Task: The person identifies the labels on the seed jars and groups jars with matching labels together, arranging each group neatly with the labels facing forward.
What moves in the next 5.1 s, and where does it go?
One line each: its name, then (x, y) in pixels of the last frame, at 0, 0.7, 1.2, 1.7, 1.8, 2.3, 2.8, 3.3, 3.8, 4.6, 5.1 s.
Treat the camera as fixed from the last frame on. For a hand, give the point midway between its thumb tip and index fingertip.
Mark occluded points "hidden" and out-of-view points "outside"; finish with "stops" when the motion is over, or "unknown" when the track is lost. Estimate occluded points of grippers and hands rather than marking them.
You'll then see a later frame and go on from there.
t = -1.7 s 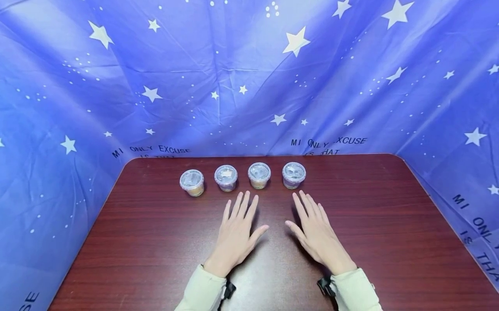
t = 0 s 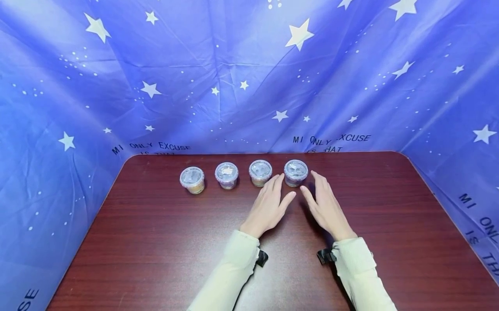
clear seed jar with purple label: (296, 173) (296, 173) (296, 172) (296, 172) (296, 173) (298, 172) (297, 170) (289, 177) (275, 191) (261, 203) (256, 204)
left hand: (292, 184) (295, 176) (292, 170) (293, 172) (293, 172) (295, 170) (293, 168) (285, 172) (271, 188) (255, 199) (251, 198)
right hand: (312, 179) (312, 172) (308, 168) (308, 170) (308, 170) (310, 168) (311, 167) (305, 173) (292, 187) (276, 196) (271, 197)

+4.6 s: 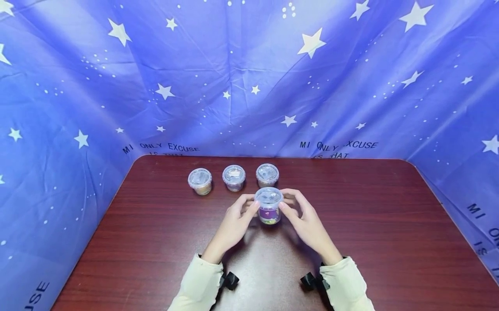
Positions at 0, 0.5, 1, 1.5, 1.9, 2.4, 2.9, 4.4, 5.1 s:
right hand: (284, 199) (279, 200) (275, 202) (274, 201) (274, 199) (276, 201) (276, 199) (273, 196) (272, 197)

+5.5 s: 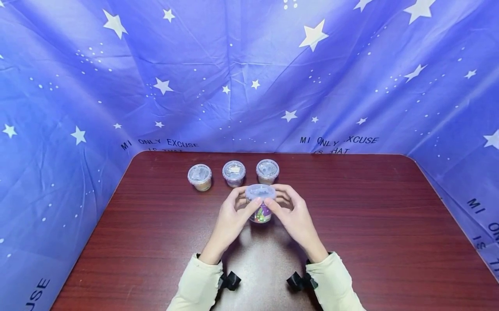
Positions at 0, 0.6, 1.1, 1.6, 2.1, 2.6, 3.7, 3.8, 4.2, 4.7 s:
clear seed jar with purple label: (260, 203) (261, 202) (260, 204) (258, 204) (259, 203) (260, 205) (260, 204) (258, 203) (253, 203) (243, 204)
left hand: (260, 195) (258, 193) (258, 194) (257, 193) (257, 192) (254, 192) (256, 193) (256, 192) (249, 193) (241, 197)
right hand: (271, 194) (270, 192) (272, 191) (271, 192) (270, 193) (271, 193) (271, 192) (270, 191) (263, 193) (252, 197)

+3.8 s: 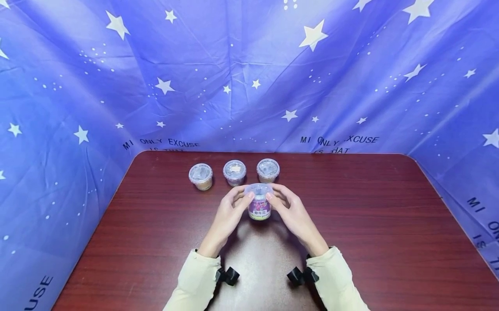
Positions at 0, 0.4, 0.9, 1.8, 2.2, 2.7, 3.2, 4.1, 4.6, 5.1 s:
clear seed jar with purple label: (259, 201) (253, 202) (244, 203) (239, 209) (238, 210) (238, 210) (234, 209) stops
left hand: (256, 191) (250, 192) (241, 196) (238, 201) (237, 203) (237, 204) (237, 193) (271, 180) (271, 182) (264, 174)
right hand: (270, 190) (263, 192) (253, 196) (246, 205) (246, 208) (246, 208) (256, 199) (280, 186) (283, 184) (284, 176)

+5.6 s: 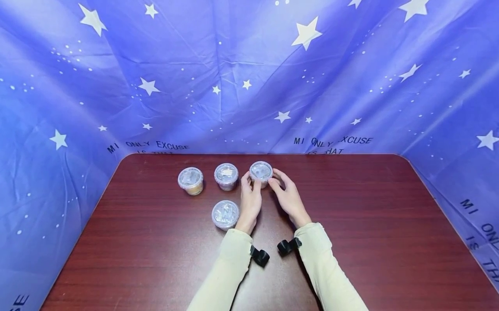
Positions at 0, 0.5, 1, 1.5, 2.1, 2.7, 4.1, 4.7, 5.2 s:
clear seed jar with yellow label: (261, 174) (264, 176) (270, 177) (270, 181) (263, 193) (258, 203) (255, 201) (254, 202) (251, 204)
left hand: (258, 176) (261, 177) (266, 177) (265, 179) (257, 188) (250, 195) (250, 194) (253, 193) (246, 193)
right hand: (274, 174) (275, 174) (281, 176) (282, 177) (280, 187) (270, 192) stops

